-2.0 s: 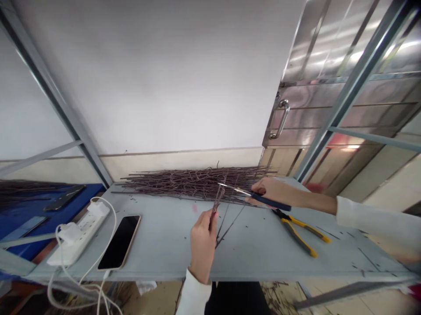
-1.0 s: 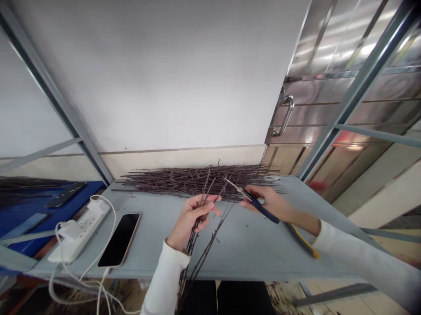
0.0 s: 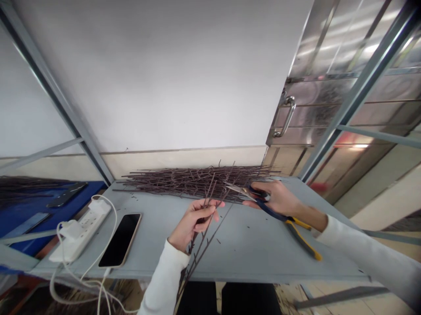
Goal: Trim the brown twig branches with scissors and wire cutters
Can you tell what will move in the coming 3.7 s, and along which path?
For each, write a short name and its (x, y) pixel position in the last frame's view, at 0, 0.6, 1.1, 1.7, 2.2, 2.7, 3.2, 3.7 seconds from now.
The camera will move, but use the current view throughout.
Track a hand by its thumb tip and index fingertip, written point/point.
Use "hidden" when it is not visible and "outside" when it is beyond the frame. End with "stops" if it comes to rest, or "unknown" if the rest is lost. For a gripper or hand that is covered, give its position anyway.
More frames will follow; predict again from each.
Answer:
blue-handled scissors: (253, 196) (258, 200) (272, 203) (274, 207) (264, 202) (258, 204) (261, 203) (265, 209)
small bunch of brown twigs: (201, 224) (204, 227) (220, 229) (221, 232) (215, 227) (206, 228) (204, 228) (215, 235)
left hand: (217, 207)/(223, 206) (222, 211)/(226, 210) (227, 216)/(231, 207) (226, 222)/(234, 206) (226, 210)/(226, 209) (224, 213)/(225, 212) (222, 209)/(222, 209) (222, 220)/(233, 206)
right hand: (243, 203)/(261, 200) (248, 207)/(265, 203) (261, 211)/(277, 207) (257, 210)/(286, 211) (253, 210)/(267, 205) (244, 209)/(252, 203) (249, 207)/(271, 206) (250, 211)/(271, 216)

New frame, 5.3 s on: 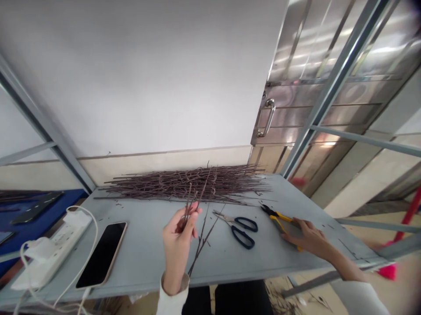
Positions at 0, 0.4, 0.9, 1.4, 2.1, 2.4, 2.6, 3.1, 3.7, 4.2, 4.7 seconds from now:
yellow-handled wire cutters: (282, 221) (281, 217) (272, 194) (285, 218) (270, 193) (229, 181) (221, 184) (221, 200) (222, 195) (223, 197) (221, 201)
left hand: (196, 211)/(195, 205) (193, 210)/(193, 207) (191, 215)/(195, 208) (191, 215)/(194, 206) (198, 216)/(201, 211) (195, 219)/(201, 213) (195, 219)/(200, 215) (194, 221)/(199, 217) (195, 216)/(200, 212) (203, 209)/(205, 206) (202, 211)/(207, 207)
right hand: (284, 231)/(290, 219) (289, 225)/(288, 221) (272, 201)/(264, 199) (291, 231)/(288, 219) (267, 206)/(265, 193) (231, 195)/(227, 179) (226, 200)/(217, 181) (227, 215)/(212, 193) (227, 207)/(216, 191) (225, 200)/(223, 189) (221, 214)/(223, 205)

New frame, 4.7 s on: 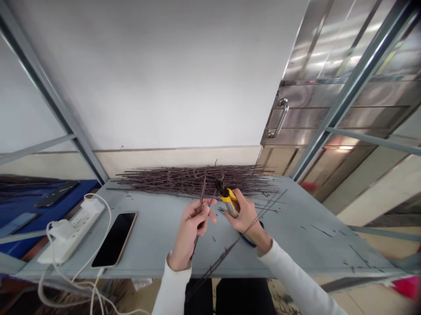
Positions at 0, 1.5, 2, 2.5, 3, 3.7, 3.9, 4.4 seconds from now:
yellow-handled wire cutters: (228, 197) (243, 206) (241, 211) (247, 233) (249, 222) (255, 211) (242, 202) (240, 215)
small bunch of brown twigs: (199, 219) (205, 223) (197, 226) (203, 225) (207, 233) (210, 232) (206, 228) (201, 225)
left hand: (211, 204)/(215, 201) (221, 212)/(223, 218) (214, 211)/(214, 222) (225, 215)/(219, 225) (230, 223)/(226, 235) (230, 222)/(227, 234) (221, 211)/(220, 219) (218, 209)/(214, 217)
right hand: (228, 210)/(231, 201) (250, 216)/(247, 198) (247, 223)/(243, 211) (254, 260)/(244, 249) (244, 236)/(240, 218) (251, 204)/(257, 203) (242, 211)/(245, 202) (242, 237)/(243, 230)

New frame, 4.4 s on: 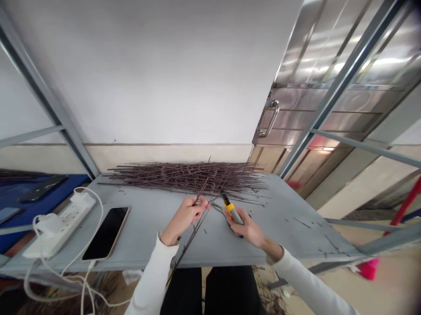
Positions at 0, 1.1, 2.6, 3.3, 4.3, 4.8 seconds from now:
yellow-handled wire cutters: (230, 208) hidden (232, 209) (232, 203) (237, 204) (240, 204)
small bunch of brown twigs: (194, 217) (207, 227) (197, 224) (193, 216) (203, 225) (196, 227)
left hand: (210, 202)/(206, 209) (213, 210)/(220, 208) (216, 213)/(210, 220) (211, 200)/(210, 212) (222, 212)/(219, 224) (215, 217)/(208, 221)

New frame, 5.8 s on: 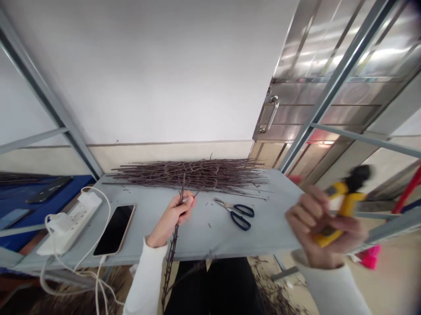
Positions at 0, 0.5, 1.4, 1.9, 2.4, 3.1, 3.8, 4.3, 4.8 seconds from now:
yellow-handled wire cutters: (341, 201) (302, 208) (277, 212) stops
small bunch of brown twigs: (178, 220) (187, 215) (193, 217) (193, 214) (191, 216) (194, 207) stops
left hand: (199, 196)/(195, 203) (200, 192)/(200, 201) (215, 205)/(213, 203) (210, 199)/(209, 198) (203, 196)/(202, 196) (206, 191)/(206, 189) stops

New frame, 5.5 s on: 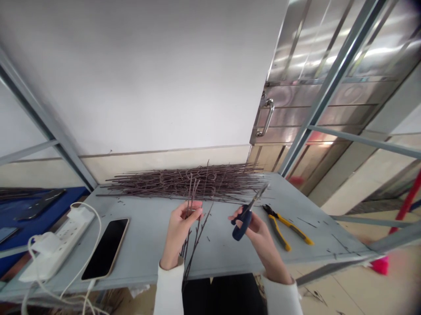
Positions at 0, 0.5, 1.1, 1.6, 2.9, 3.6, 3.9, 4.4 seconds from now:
blue-handled scissors: (247, 213) (219, 204) (223, 188) (229, 187) (255, 210) (263, 231) (251, 240) (253, 226)
small bunch of brown twigs: (191, 220) (193, 223) (194, 223) (194, 222) (204, 219) (205, 220) (205, 220) (205, 216)
left hand: (203, 209)/(200, 204) (205, 213)/(202, 213) (202, 222)/(195, 210) (202, 215)/(198, 217) (213, 211)/(211, 214) stops
right hand: (236, 218)/(239, 215) (204, 208)/(207, 203) (207, 193)/(209, 188) (212, 190)/(213, 187) (250, 203)/(240, 213) (247, 230)/(244, 232) (237, 238)/(240, 233) (244, 231)/(254, 245)

